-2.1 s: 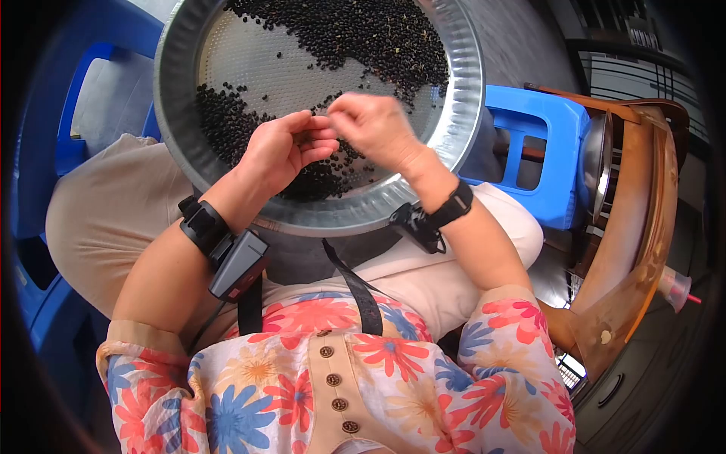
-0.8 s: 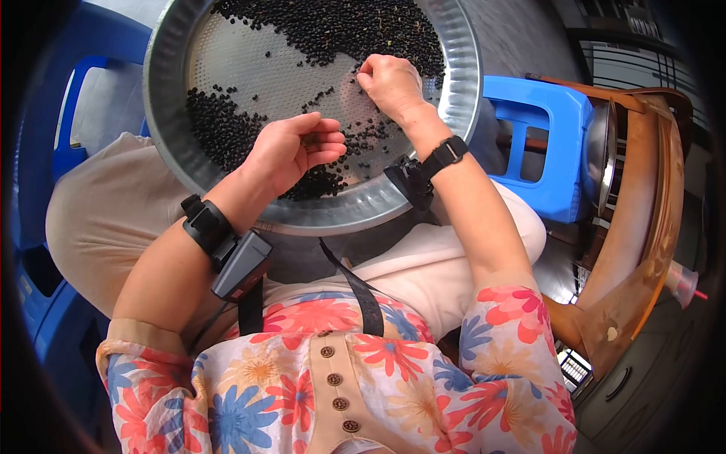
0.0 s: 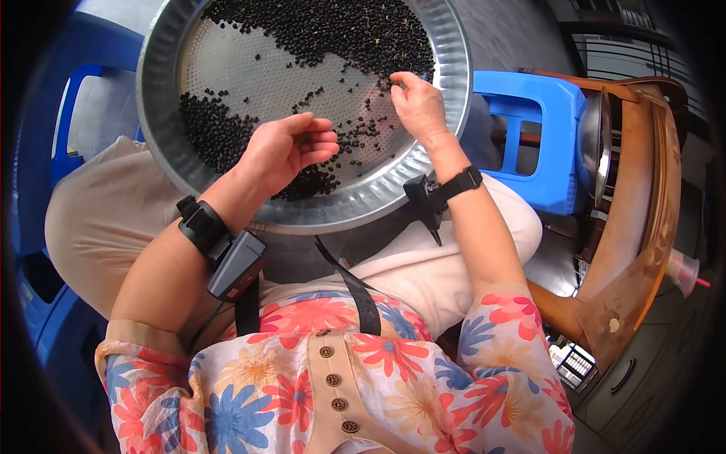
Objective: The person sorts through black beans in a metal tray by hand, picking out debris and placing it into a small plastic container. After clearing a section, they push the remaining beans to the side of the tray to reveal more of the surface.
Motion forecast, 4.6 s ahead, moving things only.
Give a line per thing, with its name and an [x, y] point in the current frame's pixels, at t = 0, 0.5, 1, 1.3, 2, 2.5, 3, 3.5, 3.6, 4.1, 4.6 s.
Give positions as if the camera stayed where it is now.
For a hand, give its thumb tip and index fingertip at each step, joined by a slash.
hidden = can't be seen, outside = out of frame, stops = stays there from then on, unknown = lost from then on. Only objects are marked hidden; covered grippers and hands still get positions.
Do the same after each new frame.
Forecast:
right hand: [393, 86]/[387, 84] [383, 94]/[376, 91] [392, 87]/[393, 83] [385, 83]/[387, 81] [385, 86]/[383, 91] [384, 98]/[387, 99] [318, 138]/[320, 133] [392, 89]/[388, 92] [386, 97]/[384, 99] [396, 97]/[397, 94] [366, 106]/[367, 111]

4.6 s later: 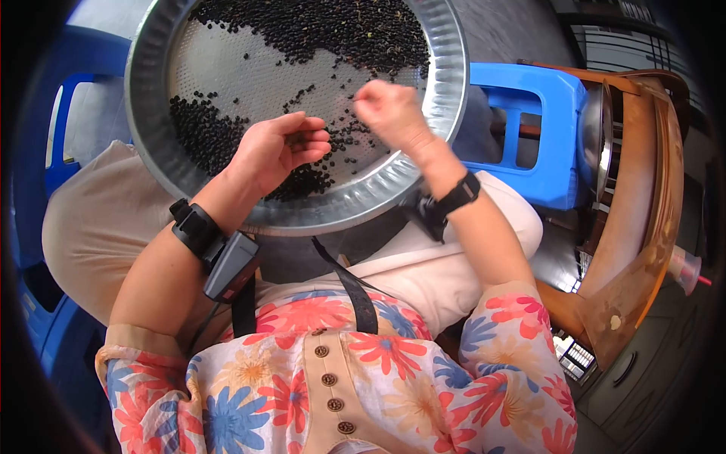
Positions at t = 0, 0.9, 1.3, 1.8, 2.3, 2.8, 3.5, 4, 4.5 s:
right hand: [358, 102]/[360, 107] [399, 94]/[399, 97] [392, 91]/[392, 93] [399, 90]/[400, 92] [380, 95]/[377, 99] [395, 83]/[391, 81] [398, 80]/[398, 80] [321, 141]/[323, 140] [386, 104]/[379, 102]

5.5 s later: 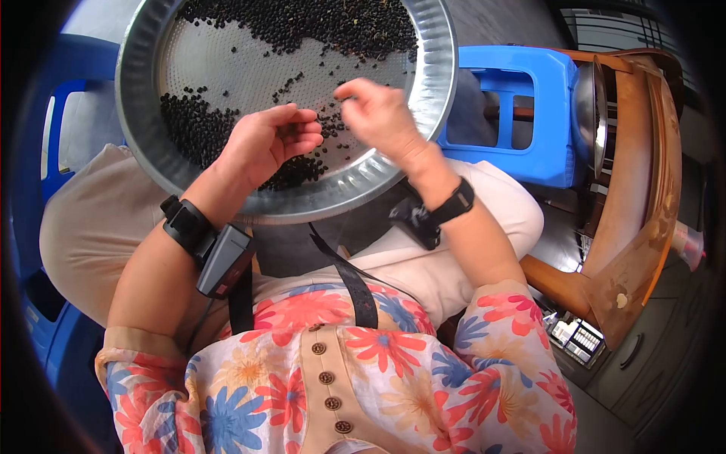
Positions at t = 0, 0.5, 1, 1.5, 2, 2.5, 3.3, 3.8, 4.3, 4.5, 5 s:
handful of dried plant debris: [286, 132] [286, 129] [285, 130] [266, 110] [260, 107] [256, 108] [264, 96] [264, 98] [243, 96] [131, 81] hidden
left hand: [291, 105]/[311, 118] [291, 103]/[311, 115] [291, 103]/[311, 115] [269, 81]/[292, 91] [261, 76]/[284, 83] [257, 78]/[282, 84] [271, 68]/[292, 70] [272, 64]/[287, 64] [244, 59]/[256, 62] [117, 44]/[129, 44] unknown
right hand: [347, 103]/[342, 102] [376, 105]/[368, 102] [360, 100]/[358, 97] [378, 97]/[380, 100] [335, 133]/[336, 128] [334, 128]/[337, 128] [288, 76]/[300, 68] [290, 63]/[290, 69] [291, 51]/[288, 65] [298, 49]/[297, 59] [316, 57]/[316, 62]

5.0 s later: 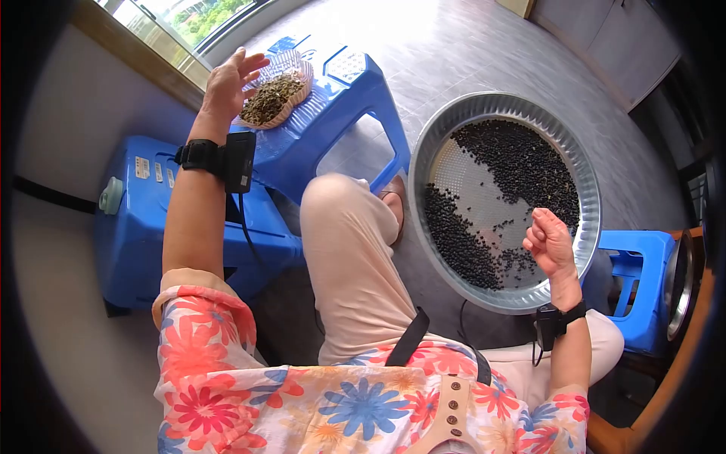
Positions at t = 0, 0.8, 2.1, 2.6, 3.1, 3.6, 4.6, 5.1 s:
loose black beans: [514, 261] [514, 261] [514, 261] [514, 244] [505, 249] [503, 248] [514, 242] [514, 242]
left hand: [239, 50]/[261, 52] [263, 63]/[268, 49] [531, 177]/[530, 178] [532, 184]/[532, 184] [528, 186]/[529, 185] [527, 186]/[529, 186] stops
right hand: [537, 211]/[536, 214] [559, 208]/[543, 208] [535, 250]/[534, 248] [536, 247]/[533, 248] [509, 266]/[507, 265] [497, 271]/[500, 270] [546, 259]/[545, 259] [549, 239]/[550, 241]

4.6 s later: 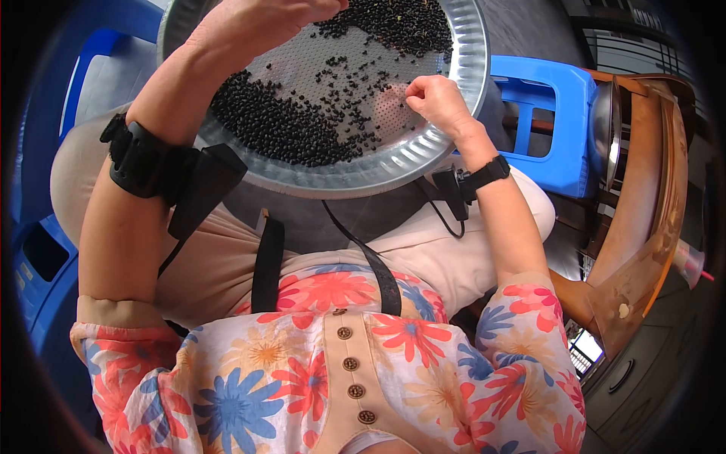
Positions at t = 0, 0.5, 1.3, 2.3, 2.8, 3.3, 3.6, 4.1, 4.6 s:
loose black beans: [348, 95] [348, 95] [348, 95] [338, 95] [334, 96] [330, 103] [323, 100] [320, 104] [310, 96]
left hand: [334, 6]/[337, 7] [339, 12]/[344, 12] [349, 12]/[363, 18] unknown
right hand: [412, 98]/[411, 97] [410, 71]/[412, 74] [411, 116]/[412, 115] [365, 94]/[363, 94] [352, 92]/[351, 90] [342, 91]/[342, 90] [331, 90]/[336, 89] [320, 35]/[326, 32] [333, 85]/[329, 79]

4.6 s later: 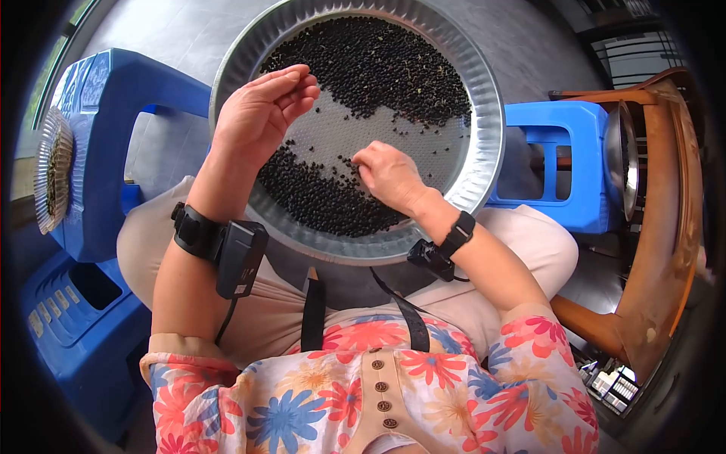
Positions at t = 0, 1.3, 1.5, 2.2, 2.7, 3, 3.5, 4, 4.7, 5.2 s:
loose black beans: [347, 176] [380, 200] [382, 206] [368, 206] [340, 187] [321, 181] [342, 204] stops
left hand: [289, 73]/[304, 70] [314, 82]/[330, 82] [314, 83]/[331, 83] [317, 81]/[334, 77] [278, 73]/[297, 67] [287, 73]/[302, 68] [325, 97]/[339, 97] [355, 107]/[364, 112] [372, 127]/[380, 133] [394, 165]/[400, 170]
right hand: [366, 164]/[362, 159] [397, 171]/[393, 172] [444, 141]/[439, 140] [387, 200]/[389, 197] [375, 151]/[377, 149] [337, 166]/[336, 163] [403, 127]/[396, 120] [431, 109]/[424, 105] [439, 124]/[434, 124] [428, 147]/[428, 146]

